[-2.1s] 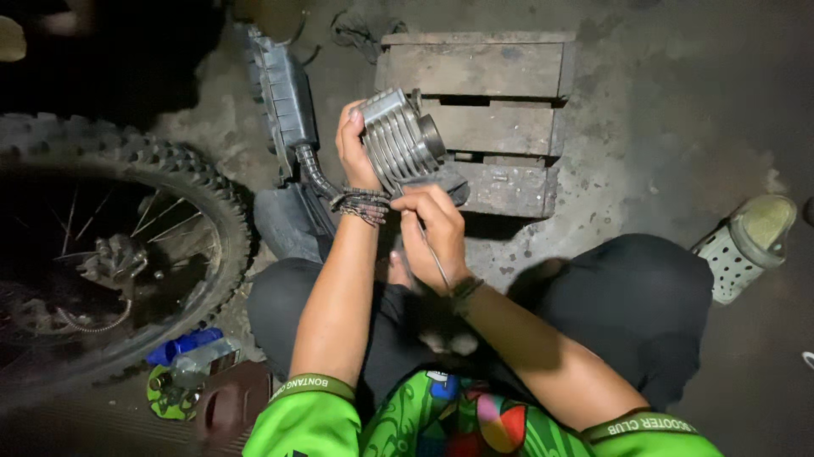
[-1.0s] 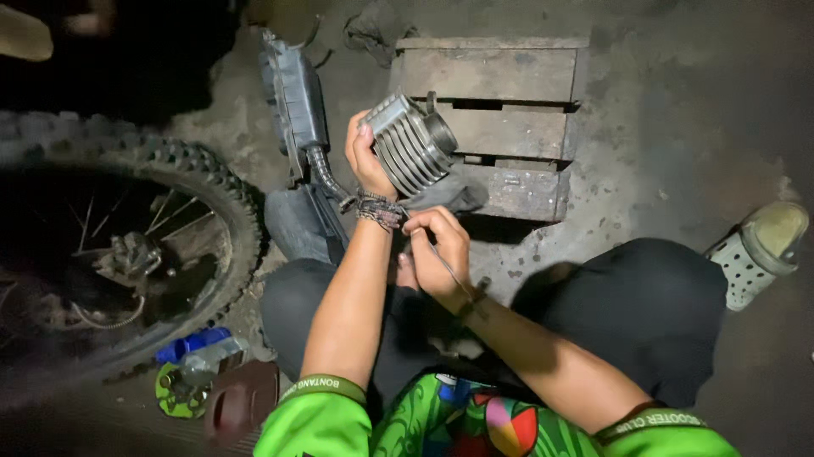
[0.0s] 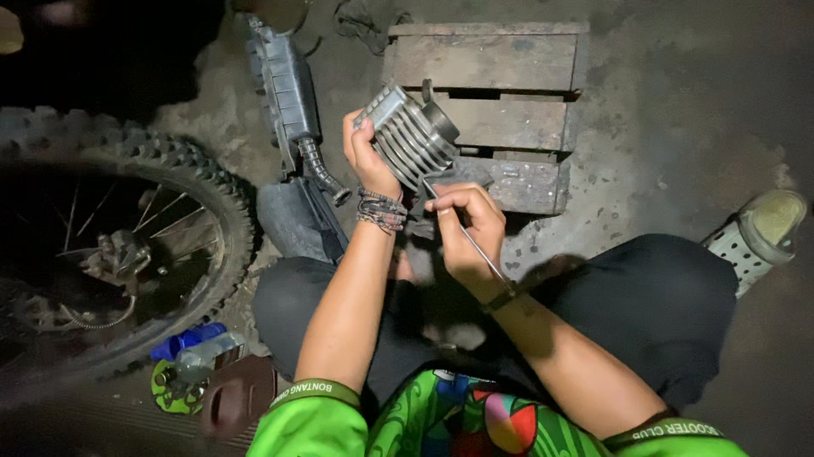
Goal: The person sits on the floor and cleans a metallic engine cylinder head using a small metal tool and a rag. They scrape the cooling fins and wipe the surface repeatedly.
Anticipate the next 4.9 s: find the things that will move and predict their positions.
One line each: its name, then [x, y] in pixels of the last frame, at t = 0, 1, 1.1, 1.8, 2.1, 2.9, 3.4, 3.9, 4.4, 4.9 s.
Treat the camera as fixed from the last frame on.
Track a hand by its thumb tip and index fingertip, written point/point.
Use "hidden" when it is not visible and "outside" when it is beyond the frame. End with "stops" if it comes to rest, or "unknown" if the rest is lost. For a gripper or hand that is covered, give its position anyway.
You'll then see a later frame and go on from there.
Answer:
finned metal engine cylinder: [410, 136] [405, 135] [408, 134] [409, 133] [409, 134] [409, 133] [405, 124] [405, 123] [406, 121] [396, 125]
metal T-handle tool: [473, 242] [477, 234] [479, 234] [480, 227] [483, 227] [501, 225] [480, 229] [485, 219] [499, 220] [582, 185]
dirty grey rag: [439, 194] [433, 199] [432, 202] [430, 204] [430, 203] [431, 200] [416, 208] [414, 208] [420, 199] [489, 160]
left hand: [366, 123]/[376, 122] [363, 126]/[370, 121] [364, 126]/[372, 118] [364, 123]/[372, 119] [364, 121]/[371, 118] [364, 121]/[371, 118] [364, 117]/[369, 114] [367, 117]/[370, 111] [365, 112]/[370, 109] [394, 147]/[320, 84]
right hand: [442, 199]/[437, 209] [444, 197]/[440, 199] [443, 198]/[439, 201] [443, 193]/[442, 194] [446, 191]/[443, 190] [456, 194]/[461, 190] [443, 186]/[437, 192] [444, 180]/[441, 183] [458, 174]/[457, 177] [563, 125]/[565, 118]

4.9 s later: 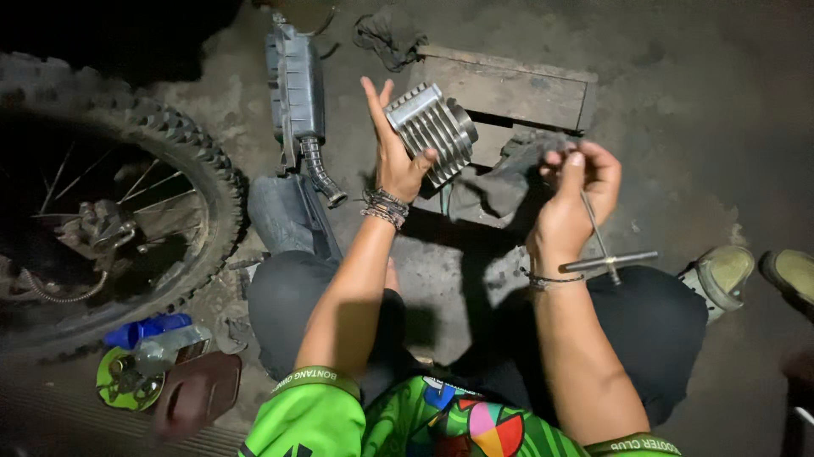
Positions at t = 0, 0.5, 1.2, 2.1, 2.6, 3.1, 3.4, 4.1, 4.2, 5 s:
finned metal engine cylinder: [431, 132] [459, 122] [465, 128] [465, 128] [464, 128] [462, 130] [442, 123] [431, 127] [432, 127] [442, 119]
metal T-handle tool: [590, 212] [544, 208] [533, 219] [497, 240] [494, 241] [492, 241] [478, 236] [458, 232] [459, 231] [485, 222]
dirty grey rag: [511, 178] [548, 157] stops
left hand: [429, 152]/[364, 83] [466, 101]/[436, 46] [451, 97]/[450, 65] [458, 88]/[452, 69] [455, 85]/[452, 74] [455, 87]/[451, 76] [407, 86]/[418, 78] [392, 90]/[411, 82] [392, 90]/[412, 82] [404, 79]/[420, 77]
right hand: [580, 156]/[582, 150] [508, 161]/[501, 158] [505, 176]/[492, 166] [485, 191]/[470, 181] [481, 193]/[467, 183] [474, 202]/[460, 193] [459, 198]/[444, 192] [447, 197]/[429, 185] [446, 196]/[429, 185] [461, 189]/[451, 173]

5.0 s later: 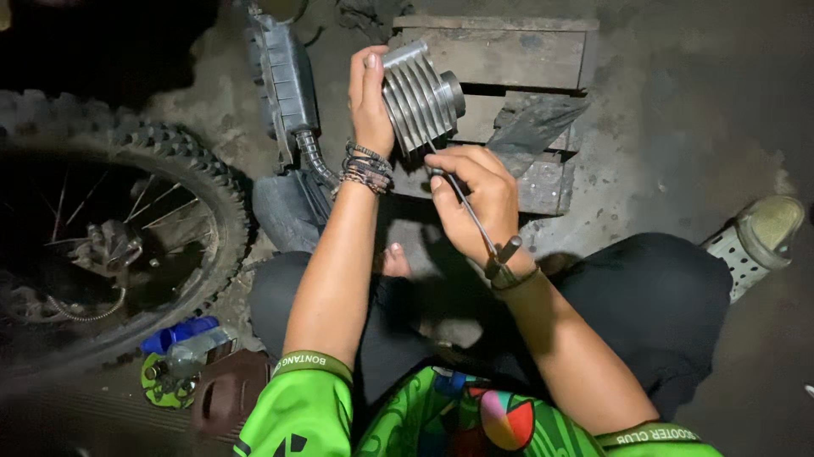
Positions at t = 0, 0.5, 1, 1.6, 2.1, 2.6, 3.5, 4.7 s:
finned metal engine cylinder: [420, 99] [422, 103] [424, 104] [420, 100] [442, 103] [441, 102] [449, 107] [445, 108]
metal T-handle tool: [469, 211] [466, 222] [481, 221] [460, 218] [462, 222] [467, 222] [474, 221] [465, 230]
left hand: [370, 61]/[390, 55] [379, 64]/[393, 55] [380, 65]/[394, 56] [365, 63]/[392, 62] [389, 59]/[411, 65] [389, 60]/[412, 66] [406, 63]/[419, 59] [401, 62]/[417, 59]
right hand: [440, 178]/[427, 161] [433, 182]/[416, 177] [443, 185]/[424, 189] [430, 181]/[412, 174] [439, 174]/[422, 156] [441, 174]/[421, 165] [442, 167]/[427, 167] [432, 183]/[420, 182]

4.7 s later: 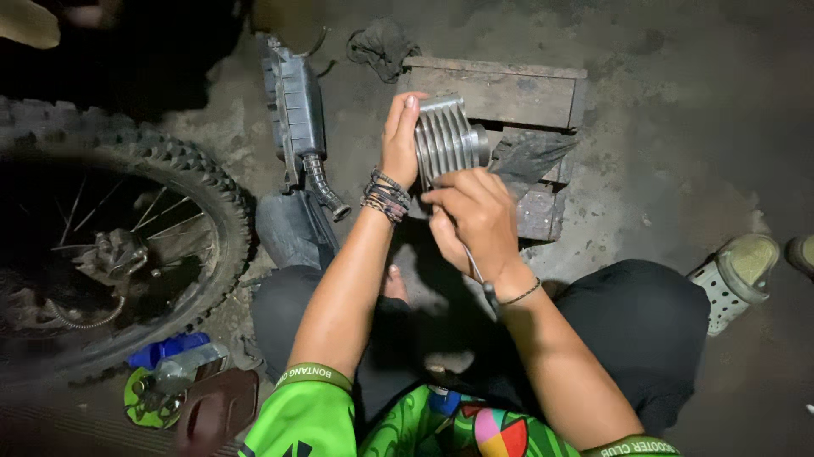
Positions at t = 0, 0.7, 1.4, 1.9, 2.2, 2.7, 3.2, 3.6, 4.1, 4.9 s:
metal T-handle tool: [466, 249] [459, 256] [465, 252] [459, 254] [465, 255] [473, 253] [486, 257] [468, 263] [465, 264] [452, 274]
left hand: [412, 97]/[425, 96] [410, 96]/[426, 93] [414, 95]/[427, 96] [413, 94]/[427, 94] [416, 94]/[429, 94] [423, 102]/[434, 98] [430, 106]/[439, 100] [430, 108]/[438, 104] [429, 110]/[438, 104] [423, 113]/[435, 105]
right hand: [437, 204]/[426, 204] [432, 203]/[422, 205] [434, 204]/[426, 206] [437, 202]/[428, 200] [437, 208]/[429, 207] [447, 213]/[437, 217] [452, 215]/[442, 219] [444, 229]/[437, 229] [441, 231]/[436, 228] [434, 244]/[425, 235]

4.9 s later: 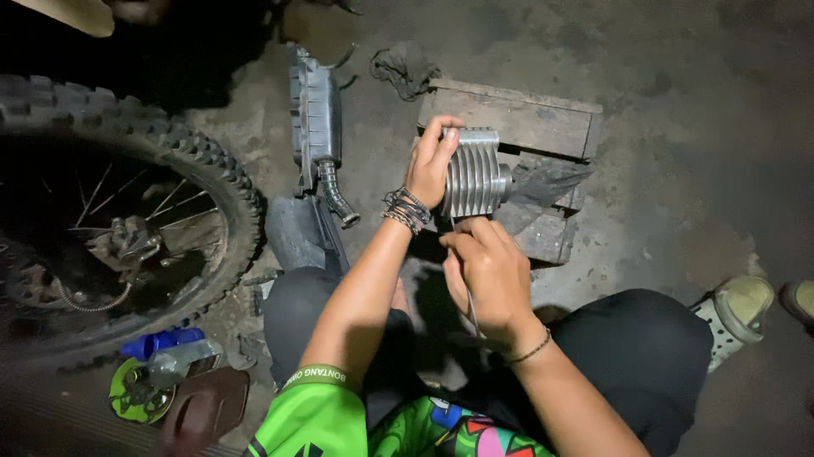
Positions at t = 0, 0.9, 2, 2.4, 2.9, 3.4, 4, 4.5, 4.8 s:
metal T-handle tool: [467, 286] [474, 282] [488, 270] [498, 278] [480, 279] [484, 287] [469, 279] [466, 273] [463, 273]
left hand: [450, 132]/[461, 125] [453, 132]/[462, 125] [451, 130]/[462, 125] [451, 133]/[462, 125] [453, 136]/[464, 127] [451, 137]/[463, 127] [444, 129]/[457, 121] [438, 121]/[455, 124] [436, 121]/[453, 125]
right hand: [452, 256]/[443, 246] [456, 245]/[449, 242] [460, 234]/[446, 229] [464, 237]/[449, 237] [457, 236]/[443, 240] [461, 251]/[452, 255] [452, 230]/[440, 237] [449, 227]/[440, 226] [447, 225]/[437, 225]

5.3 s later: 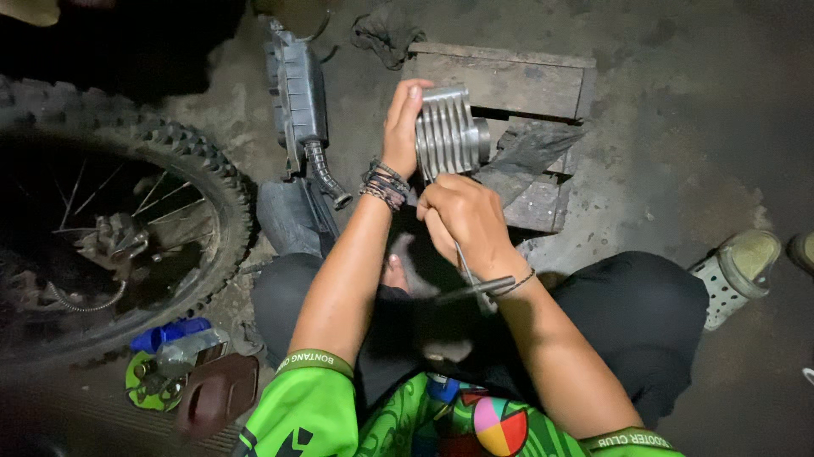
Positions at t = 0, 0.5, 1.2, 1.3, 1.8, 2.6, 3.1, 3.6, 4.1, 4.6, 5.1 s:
metal T-handle tool: [458, 250] [458, 248] [469, 254] [463, 257] [478, 253] [487, 242] [471, 247] [456, 254] stops
left hand: [414, 90]/[433, 90] [422, 92]/[439, 91] [431, 100]/[443, 95] [431, 101]/[443, 96] [427, 106]/[440, 95] [418, 104]/[434, 91] [410, 97]/[429, 90] [418, 104]/[434, 94] [425, 105]/[438, 94] [429, 111]/[441, 98] [429, 112]/[442, 100]
right hand: [432, 209]/[425, 215] [437, 205]/[427, 209] [450, 207]/[436, 218] [442, 211]/[430, 220] [453, 201]/[436, 218] [451, 204]/[431, 218] [443, 205]/[423, 221] [433, 208]/[423, 224] [436, 206]/[428, 222] stops

